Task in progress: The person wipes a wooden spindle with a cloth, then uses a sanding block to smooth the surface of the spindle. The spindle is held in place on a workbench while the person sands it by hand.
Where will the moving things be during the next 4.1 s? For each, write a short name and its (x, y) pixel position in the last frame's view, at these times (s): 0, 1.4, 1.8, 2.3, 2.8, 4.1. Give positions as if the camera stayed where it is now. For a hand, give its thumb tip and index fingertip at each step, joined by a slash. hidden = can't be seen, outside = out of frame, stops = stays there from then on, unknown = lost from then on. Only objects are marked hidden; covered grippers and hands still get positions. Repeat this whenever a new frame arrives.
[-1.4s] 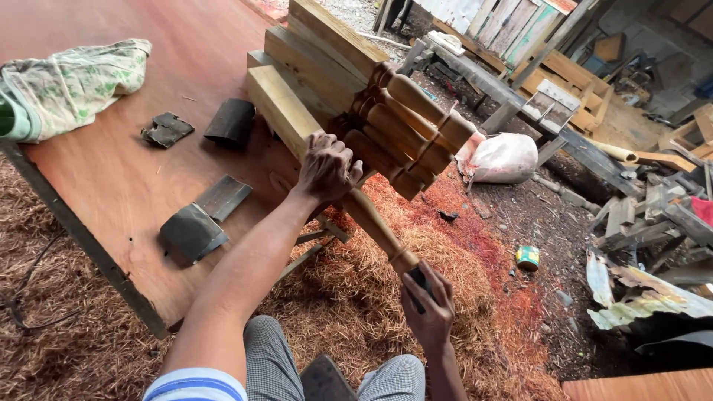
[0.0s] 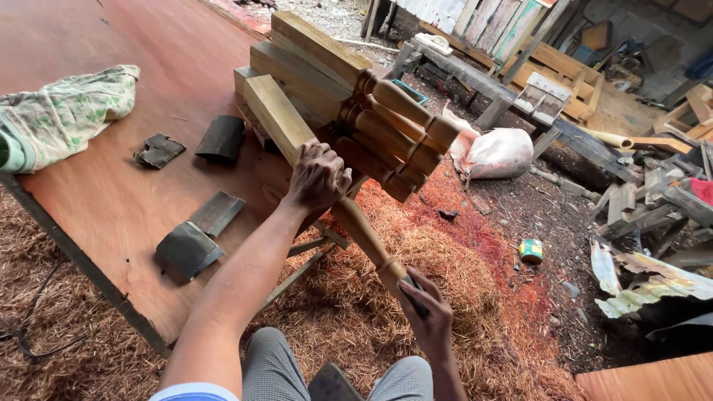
small dark sanding block: (413, 295) (391, 264) (399, 280) (403, 293) (406, 298) (394, 271)
right hand: (399, 296)/(399, 284) (398, 273)/(395, 263) (405, 284)/(400, 273) (409, 289)/(403, 278) (414, 303)/(411, 295) (382, 272)/(380, 261)

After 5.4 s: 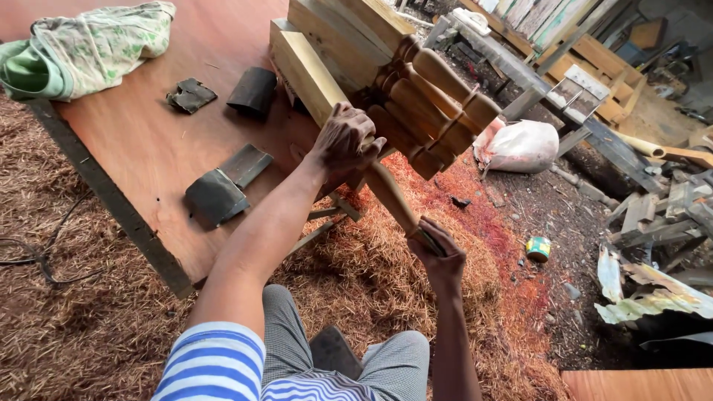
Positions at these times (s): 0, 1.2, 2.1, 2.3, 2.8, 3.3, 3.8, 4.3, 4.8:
small dark sanding block: (430, 242) (443, 261) (442, 280) (446, 282) (440, 285) (431, 276) (418, 255) (419, 251) (426, 268)
right hand: (411, 243)/(422, 226) (430, 250)/(426, 246) (423, 267)/(423, 260) (428, 269)/(428, 262) (426, 277)/(428, 268) (416, 273)/(420, 262) (403, 256)/(408, 246) (406, 252)/(409, 242) (415, 267)/(418, 258)

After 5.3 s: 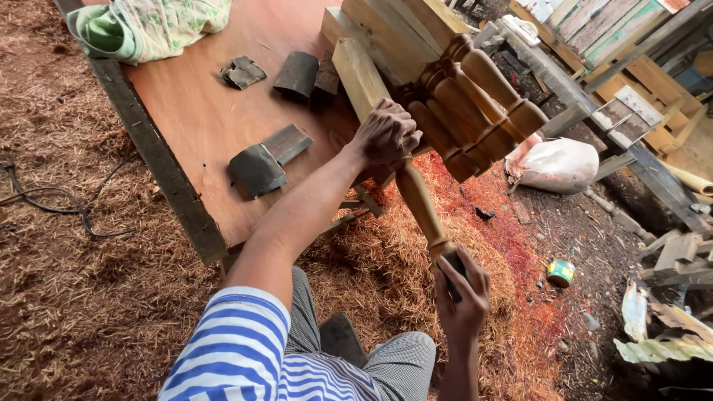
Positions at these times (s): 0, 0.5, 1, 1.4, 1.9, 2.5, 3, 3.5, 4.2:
small dark sanding block: (453, 273) (447, 254) (445, 240) (430, 224) (417, 185) (411, 190) (411, 201) (401, 177) (419, 200)
right hand: (437, 270)/(441, 260) (431, 258)/(434, 245) (427, 245)/(428, 230) (414, 233)/(413, 213) (404, 195)/(419, 152) (404, 203)/(427, 166) (427, 222)/(428, 176) (406, 191)/(423, 152) (417, 223)/(435, 177)

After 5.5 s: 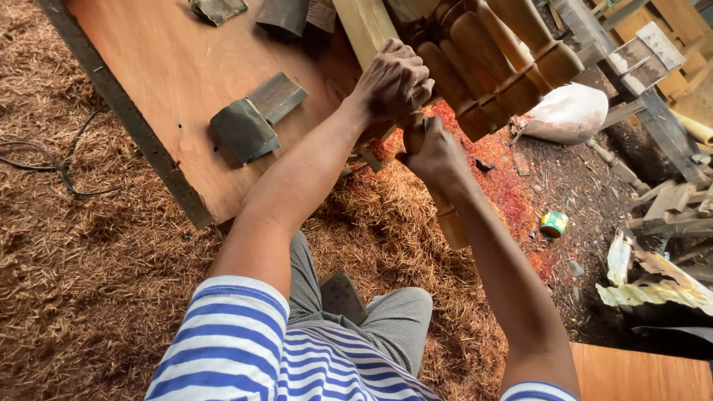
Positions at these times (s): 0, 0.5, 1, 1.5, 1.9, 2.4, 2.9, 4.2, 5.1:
small dark sanding block: (427, 126) (428, 140) (440, 172) (426, 123) (437, 167) (439, 143) (455, 177) (443, 147) (442, 157)
right hand: (405, 160)/(429, 133) (397, 168)/(431, 143) (404, 194)/(452, 145) (393, 159)/(421, 127) (406, 184)/(456, 155) (440, 153)/(443, 137) (459, 188)/(458, 171) (431, 162)/(433, 144) (450, 167)/(446, 160)

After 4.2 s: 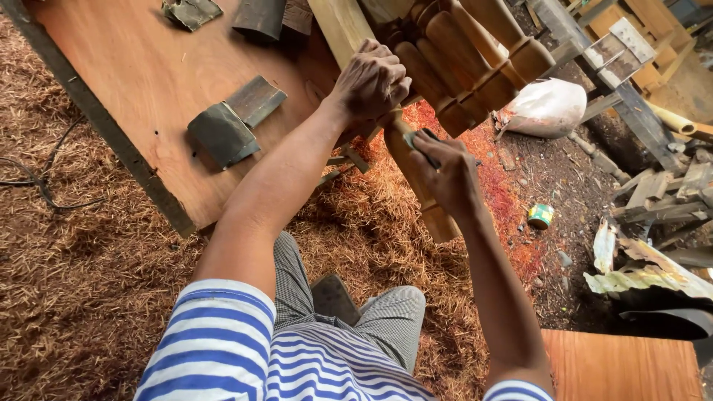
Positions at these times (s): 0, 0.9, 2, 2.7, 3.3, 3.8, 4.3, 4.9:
small dark sanding block: (423, 145) (424, 155) (431, 192) (432, 190) (412, 138) (424, 148) (432, 145) (446, 141)
left hand: (406, 78)/(391, 84) (405, 79)/(391, 83) (405, 81)/(390, 85) (406, 84)/(389, 87) (409, 83)/(390, 88) (434, 92)/(392, 95) (417, 44)/(390, 69) (406, 79)/(384, 67)
right hand: (413, 160)/(414, 143) (432, 164)/(428, 157) (411, 208)/(412, 196) (413, 208)/(413, 194) (392, 157)/(393, 137) (411, 158)/(412, 137) (416, 152)/(415, 132) (439, 143)/(439, 127)

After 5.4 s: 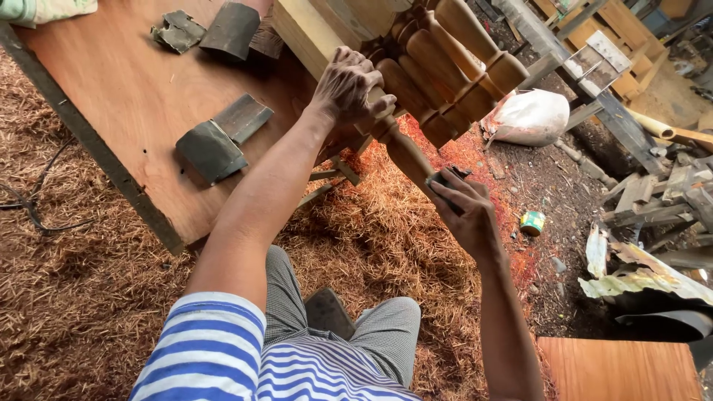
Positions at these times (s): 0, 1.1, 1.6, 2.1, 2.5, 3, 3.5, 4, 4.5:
small dark sanding block: (447, 188) (424, 158) (438, 169) (453, 190) (402, 139) (446, 204) (403, 144) (453, 205) (397, 148)
left hand: (394, 99)/(370, 83) (388, 92)/(370, 85) (388, 93)/(372, 85) (390, 93)/(372, 85) (379, 91)/(365, 84) (378, 98)/(368, 93) (374, 95)/(368, 89) (373, 95)/(367, 89) (382, 94)/(369, 88)
right hand: (432, 201)/(432, 185) (405, 171)/(402, 159) (416, 186)/(412, 173) (432, 205)/(429, 193) (384, 156)/(380, 147) (423, 218)/(423, 208) (384, 166)/(382, 150) (428, 221)/(427, 209) (387, 167)/(381, 160)

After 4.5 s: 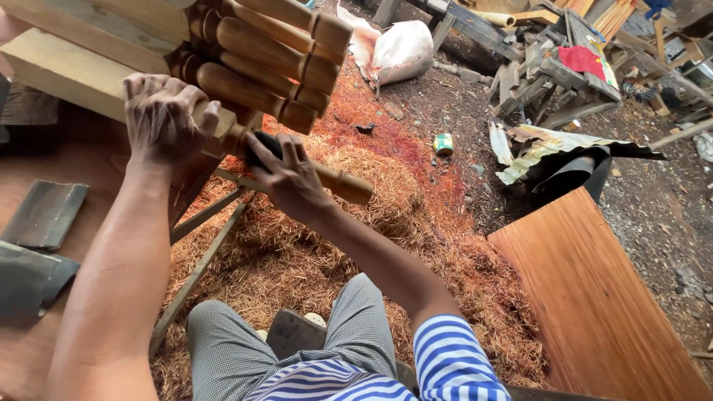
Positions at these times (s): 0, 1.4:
small dark sanding block: (263, 149) (327, 169)
right hand: (264, 174)/(253, 170) (316, 187)/(308, 183)

